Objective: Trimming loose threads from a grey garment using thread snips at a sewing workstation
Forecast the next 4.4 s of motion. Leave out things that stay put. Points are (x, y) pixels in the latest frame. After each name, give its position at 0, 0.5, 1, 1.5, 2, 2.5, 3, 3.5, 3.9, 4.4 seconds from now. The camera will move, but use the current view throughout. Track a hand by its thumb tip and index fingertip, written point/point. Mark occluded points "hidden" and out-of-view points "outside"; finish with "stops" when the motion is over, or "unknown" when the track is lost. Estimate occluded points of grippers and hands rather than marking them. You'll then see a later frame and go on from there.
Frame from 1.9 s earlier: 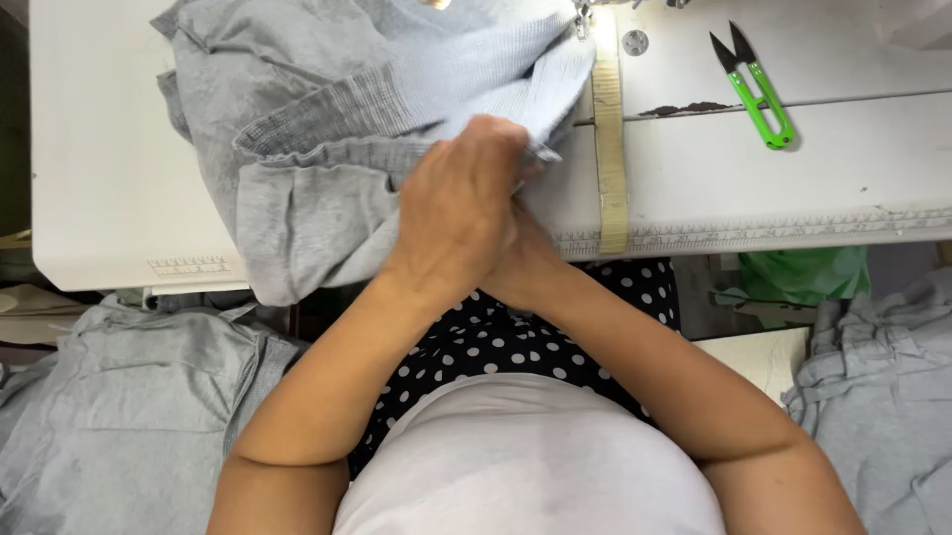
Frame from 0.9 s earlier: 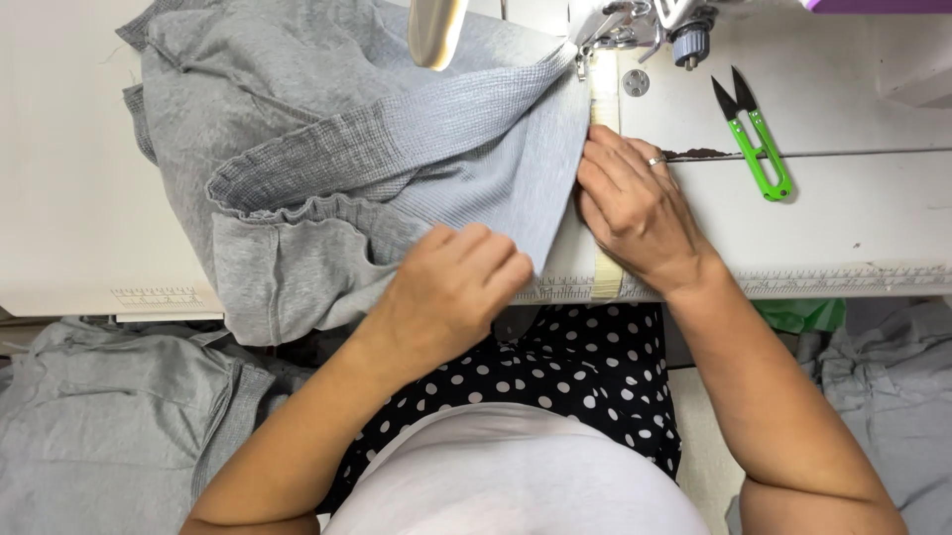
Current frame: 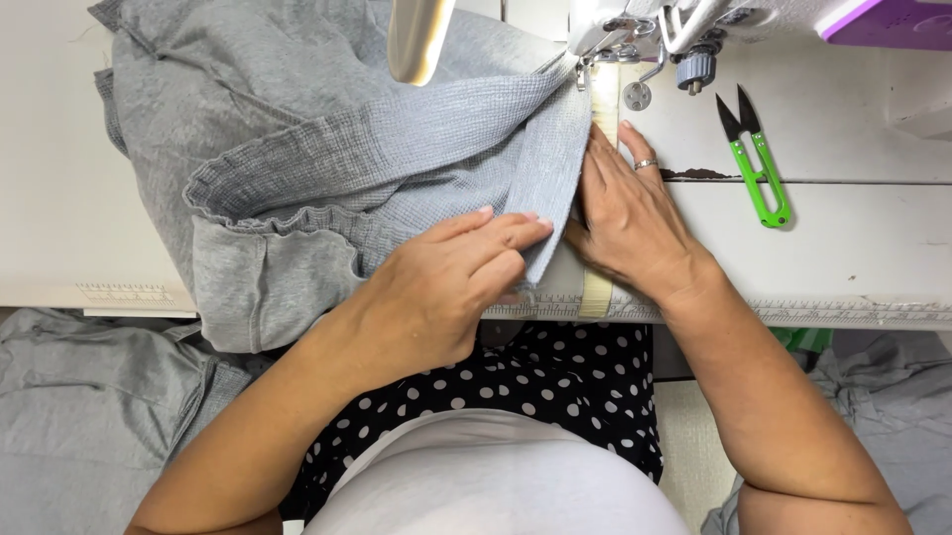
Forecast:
grey shorts with ribbed waistband: (335, 166) (324, 171) (315, 172) (311, 167) (318, 172) (322, 162) (312, 158) stops
left hand: (486, 278)/(519, 271) (464, 315)/(502, 302) (487, 308)/(506, 300) (498, 319)/(509, 307) (510, 319)/(517, 313) (499, 293)/(519, 287) (504, 269)/(531, 254) (511, 243)/(506, 240) (513, 243)/(516, 237) (498, 283)/(530, 260)
right hand: (551, 210)/(567, 132) (551, 239)/(554, 201) (554, 235)/(551, 201) (555, 226)/(557, 199) (557, 208)/(553, 176) (557, 193)/(555, 161) (561, 158)/(557, 131) (571, 194)/(570, 165) (564, 180)/(550, 172) (589, 207)/(557, 195)

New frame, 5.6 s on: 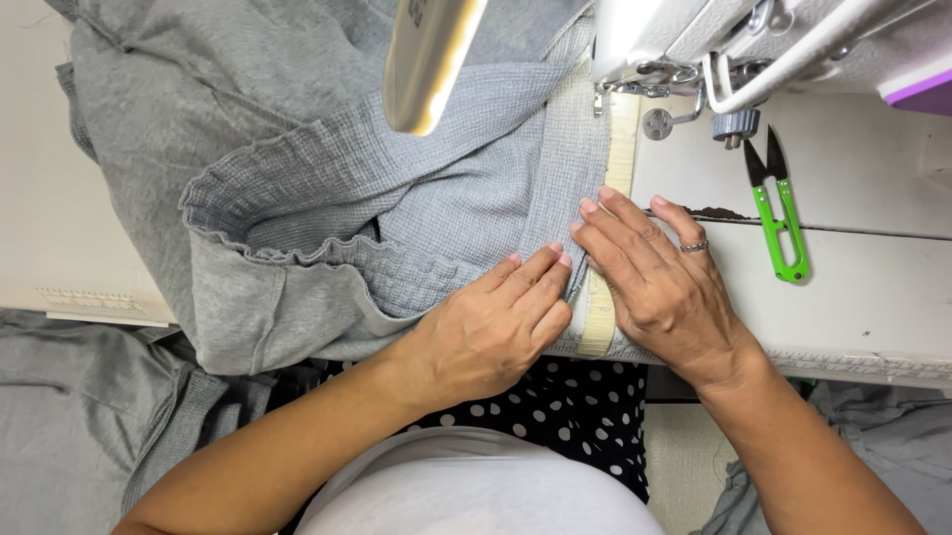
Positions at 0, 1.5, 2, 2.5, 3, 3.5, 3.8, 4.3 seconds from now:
grey shorts with ribbed waistband: (327, 171) (297, 127) (309, 132) (305, 123) (301, 123) (303, 131) stops
left hand: (549, 319)/(556, 305) (578, 205)/(583, 187) (571, 180)/(571, 187) (571, 188)/(570, 199) (575, 183)/(558, 186) (577, 209)/(567, 214) (584, 217)/(573, 220) (581, 235)/(583, 225)
right hand: (603, 246)/(575, 229) (616, 155)/(614, 128) (641, 166)/(641, 158) (606, 162)/(608, 147) (604, 165)/(606, 166) (604, 186)/(592, 178) (611, 194)/(585, 173) (623, 194)/(598, 185)

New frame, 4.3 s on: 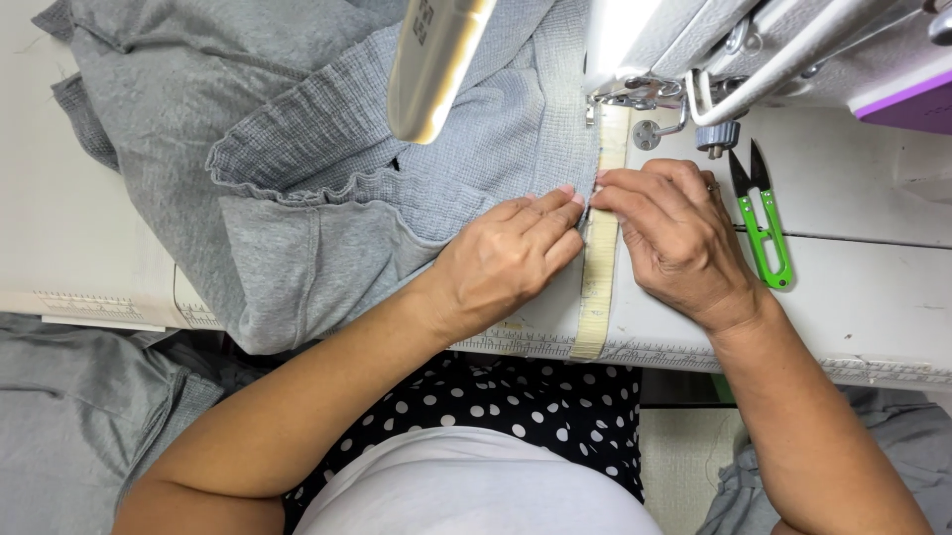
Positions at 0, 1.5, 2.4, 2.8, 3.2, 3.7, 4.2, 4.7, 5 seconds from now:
grey shorts with ribbed waistband: (317, 141) (312, 124) (317, 133) (316, 127) (316, 121) (316, 128) (324, 139) stops
left hand: (576, 241)/(579, 232) (572, 147)/(558, 139) (573, 201)/(563, 191) (567, 197)/(560, 181) (554, 173)/(575, 158) (554, 205)/(565, 146) (574, 237)/(581, 216) (560, 240)/(578, 218) (559, 246)/(576, 218)
right hand: (616, 203)/(592, 194) (633, 161)/(628, 140) (598, 187)/(589, 166) (584, 189)/(591, 176) (597, 179)/(591, 168) (593, 182)/(595, 172) (593, 211)/(589, 200) (595, 221)/(584, 201) (598, 215)/(582, 196)

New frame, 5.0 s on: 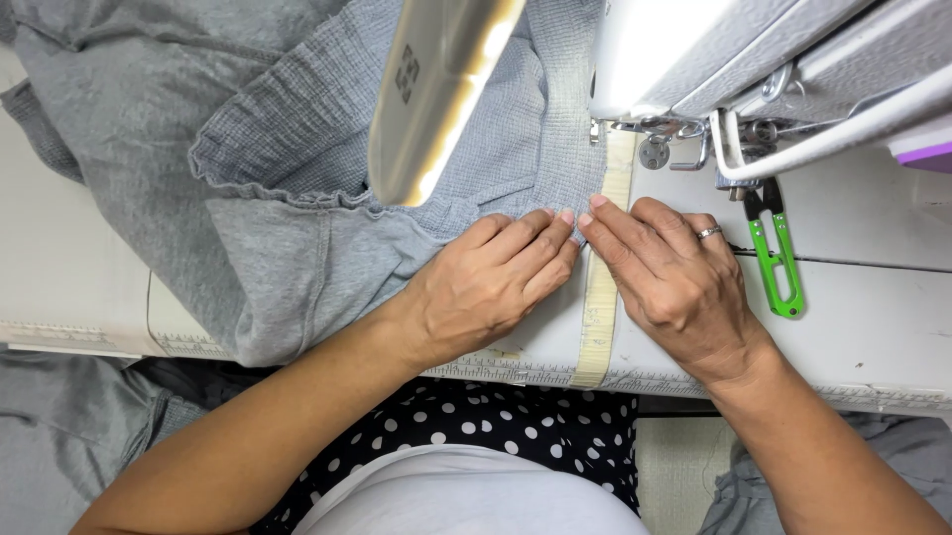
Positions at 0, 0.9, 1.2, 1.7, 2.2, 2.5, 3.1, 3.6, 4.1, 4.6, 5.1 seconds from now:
grey shorts with ribbed waistband: (290, 149) (285, 135) (285, 127) (288, 116) (305, 111) (275, 166) (312, 192) (311, 195) (311, 219) (310, 205) (312, 232)
left hand: (557, 272)/(577, 241) (573, 233)/(578, 203) (578, 224)/(581, 192) (581, 208)/(571, 180) (351, 221)/(323, 169) (351, 283)/(347, 256) (432, 461)/(371, 394) (393, 406)/(359, 407) (440, 476)/(436, 465) (431, 422)/(404, 425) (459, 475)/(463, 474)
right hand: (602, 237)/(584, 216) (595, 196)/(584, 179) (596, 184)/(586, 164) (609, 182)/(592, 152) (643, 211)/(656, 212) (421, 349)/(420, 296) (496, 316)/(514, 314) (438, 360)/(451, 349) (587, 244)/(588, 221) (606, 257)/(578, 247) (594, 263)/(576, 249)

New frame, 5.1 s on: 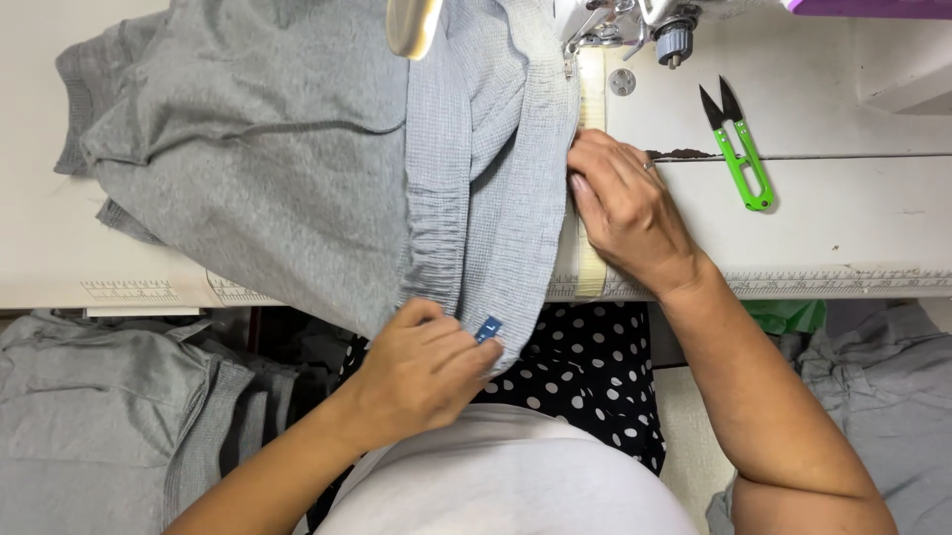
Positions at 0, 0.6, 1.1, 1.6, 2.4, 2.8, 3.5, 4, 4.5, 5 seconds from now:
grey shorts with ribbed waistband: (357, 160) (354, 151) (346, 147) (350, 154) (339, 134) (335, 130) (324, 128) (366, 129) (367, 138) (358, 151)
left hand: (492, 354)/(495, 349) (498, 351)/(490, 336) (483, 341)/(470, 329) (496, 353)/(482, 339) (535, 120)/(560, 75) (550, 148)/(557, 101) (549, 127)/(555, 84) (492, 278)/(473, 263) (487, 297)/(480, 288) (457, 316)/(457, 312)
right hand: (582, 171)/(565, 161) (570, 154)/(553, 143) (578, 161)/(543, 144) (576, 175)/(553, 176) (573, 187)/(553, 182) (567, 184)/(549, 176) (575, 165)/(553, 157) (583, 156)/(573, 146) (472, 300)/(478, 292) (565, 211)/(566, 180)

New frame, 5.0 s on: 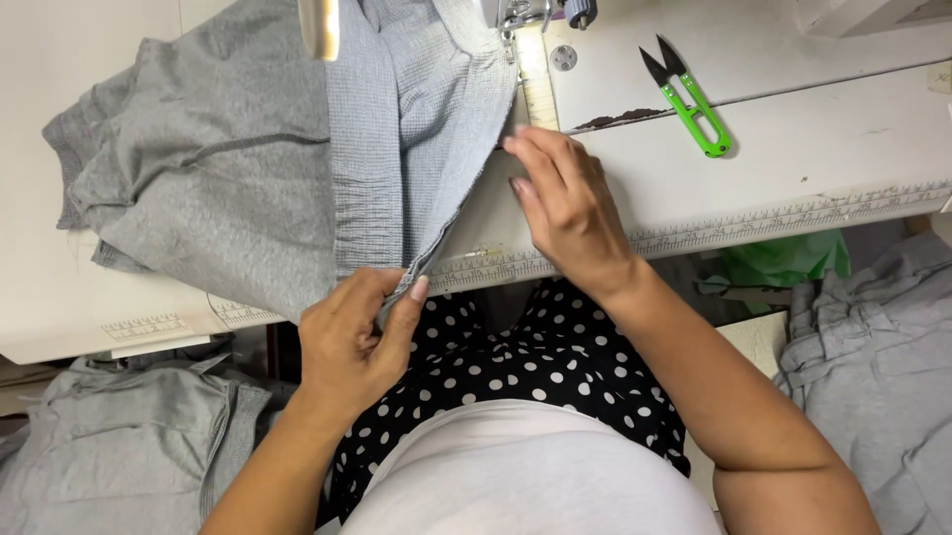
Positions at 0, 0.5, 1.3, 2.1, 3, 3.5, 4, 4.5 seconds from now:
grey shorts with ribbed waistband: (297, 149) (305, 154) (300, 149) (295, 158) (296, 173) (295, 170) (301, 177) (302, 188)
left hand: (418, 290)/(417, 286) (424, 279)/(414, 280) (413, 267)/(396, 266) (414, 255)/(401, 257) (430, 288)/(418, 279) (427, 285)/(416, 277) (443, 299)/(442, 280) (473, 317)/(472, 303)
right hand: (517, 178)/(508, 146) (534, 126)/(510, 126) (535, 129)/(509, 127) (538, 170)/(490, 113) (508, 177)/(489, 109) (494, 172)/(491, 104) (525, 183)/(496, 148) (510, 226)/(499, 213)

